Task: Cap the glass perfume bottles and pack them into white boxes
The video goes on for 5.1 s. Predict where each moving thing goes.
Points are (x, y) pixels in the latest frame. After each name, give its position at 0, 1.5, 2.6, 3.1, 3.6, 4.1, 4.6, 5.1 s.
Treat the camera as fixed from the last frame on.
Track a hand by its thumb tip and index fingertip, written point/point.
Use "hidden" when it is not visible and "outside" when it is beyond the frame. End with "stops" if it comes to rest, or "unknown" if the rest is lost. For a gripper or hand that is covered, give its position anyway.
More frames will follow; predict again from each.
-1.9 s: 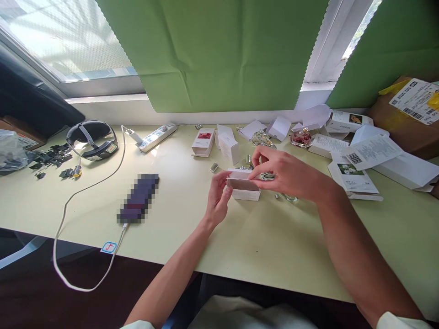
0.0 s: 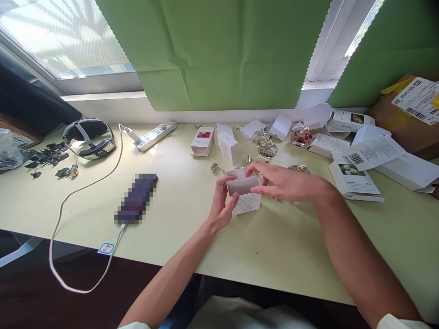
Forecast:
white perfume box with white flower picture: (244, 194) (247, 231) (247, 231) (248, 217) (225, 223) (219, 214) (213, 213) (213, 213)
left hand: (237, 194)/(235, 181) (273, 206)/(276, 201) (276, 201)/(276, 197) (257, 235)/(256, 206) (214, 210)/(235, 204) (227, 210)/(226, 191) (220, 155)/(222, 153) (222, 176)/(229, 171)
right hand: (254, 189)/(250, 179) (295, 193)/(297, 181) (303, 193)/(301, 178) (294, 197)/(292, 182) (294, 197)/(292, 183) (292, 200)/(289, 186) (293, 202)/(293, 189) (326, 184)/(330, 181)

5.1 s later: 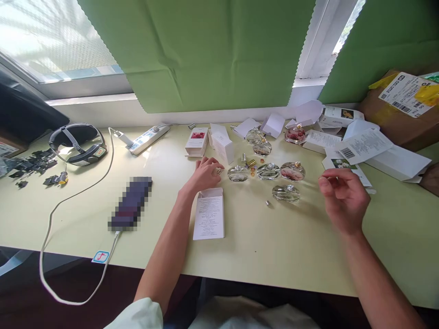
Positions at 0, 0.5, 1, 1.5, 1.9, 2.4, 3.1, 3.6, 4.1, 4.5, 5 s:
small silver spray nozzle: (221, 172) (221, 166) (236, 160) stops
left hand: (218, 176)/(224, 171) (223, 166)/(225, 166) (237, 163)/(240, 165) (236, 164)/(241, 166) (236, 165)/(240, 167) (240, 163)/(241, 168) (239, 162)/(238, 165) (239, 163)/(237, 168) (240, 164)/(239, 168) (239, 165)/(239, 168) (228, 147)/(228, 150)
right hand: (319, 180)/(323, 177) (257, 156)/(253, 153) (260, 156)/(255, 155) (247, 176)/(240, 165) (244, 176)/(242, 171) (244, 175)/(244, 172) (244, 175)/(242, 171) (244, 175)/(243, 173) (244, 175)/(246, 176) (244, 175)/(246, 176) (261, 155)/(258, 151)

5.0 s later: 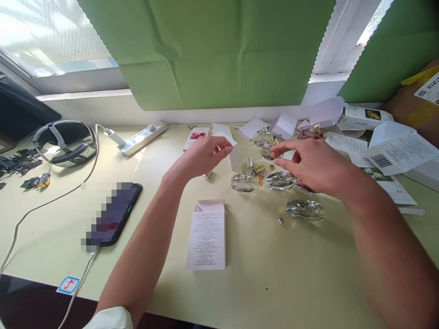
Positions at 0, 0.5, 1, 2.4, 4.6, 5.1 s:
silver cylindrical perfume cap: (209, 175) (207, 171) (223, 168) (247, 168) stops
left hand: (234, 149)/(233, 154) (212, 176)/(206, 168) (222, 174)/(223, 170) (253, 164)/(244, 176) (248, 165)/(239, 178) (250, 167)/(242, 181)
right hand: (276, 161)/(271, 156) (275, 160)/(271, 159) (267, 166)/(264, 163) (263, 167)/(258, 171) (255, 177)/(252, 178) (256, 175)/(252, 175)

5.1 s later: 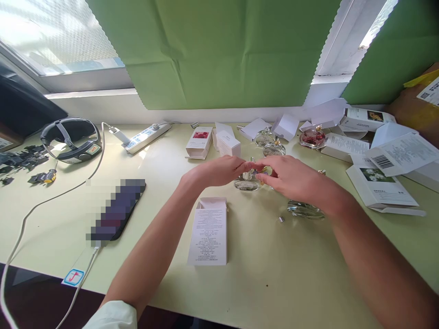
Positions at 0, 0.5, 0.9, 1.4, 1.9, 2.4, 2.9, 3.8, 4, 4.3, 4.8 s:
white perfume box with white flower picture: (209, 232) (209, 232) (209, 232) (210, 231) (221, 211) (240, 181) (241, 180) (241, 184) stops
clear oval glass perfume bottle: (246, 182) (246, 181) (246, 182) (246, 182) (253, 179) (242, 161) (240, 164) (238, 167) (240, 168) (240, 175) (241, 176)
silver cylindrical perfume cap: (250, 169) (249, 170) (247, 171) (248, 170) (260, 161) (267, 142) (257, 150) (257, 150) (256, 154) (245, 165) (244, 165)
left hand: (253, 166)/(244, 179) (225, 193)/(225, 184) (221, 197)/(222, 189) (218, 197)/(222, 194) (225, 176)/(233, 175) (234, 153)/(249, 152) (236, 156)/(247, 151) (239, 156)/(251, 155) (241, 156)/(249, 154) (243, 156)/(250, 155) (238, 155)/(245, 155)
right hand: (258, 174)/(254, 174) (249, 179)/(244, 170) (246, 181)/(243, 171) (248, 183)/(245, 172) (256, 178)/(264, 177) (255, 164)/(249, 156) (253, 168)/(248, 164) (250, 174)/(249, 164) (253, 175)/(256, 168) (248, 181)/(245, 174) (247, 176)/(246, 176)

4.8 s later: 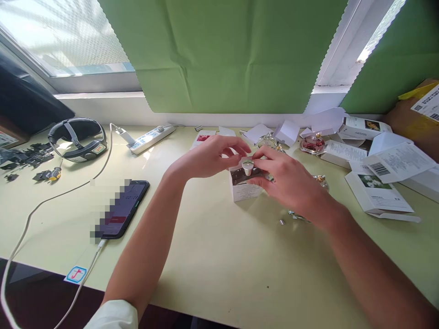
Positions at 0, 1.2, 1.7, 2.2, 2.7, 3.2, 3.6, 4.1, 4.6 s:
silver cylindrical perfume cap: (248, 167) (248, 175) (246, 175) (246, 176) (246, 176) (246, 176) (245, 176) hidden hidden
left hand: (243, 158)/(249, 158) (245, 178)/(242, 175) (237, 167)/(245, 167) (236, 167)/(245, 166) (237, 168)/(243, 166) (236, 173)/(247, 165) (244, 179)/(251, 169) (242, 180)/(252, 158) (243, 169)/(242, 170)
right hand: (251, 178)/(250, 178) (254, 176)/(246, 164) (263, 161)/(255, 157) (263, 164)/(257, 157) (261, 168)/(258, 158) (256, 169)/(253, 163) (254, 169)/(251, 166) (255, 169)/(256, 161) (254, 172)/(252, 165)

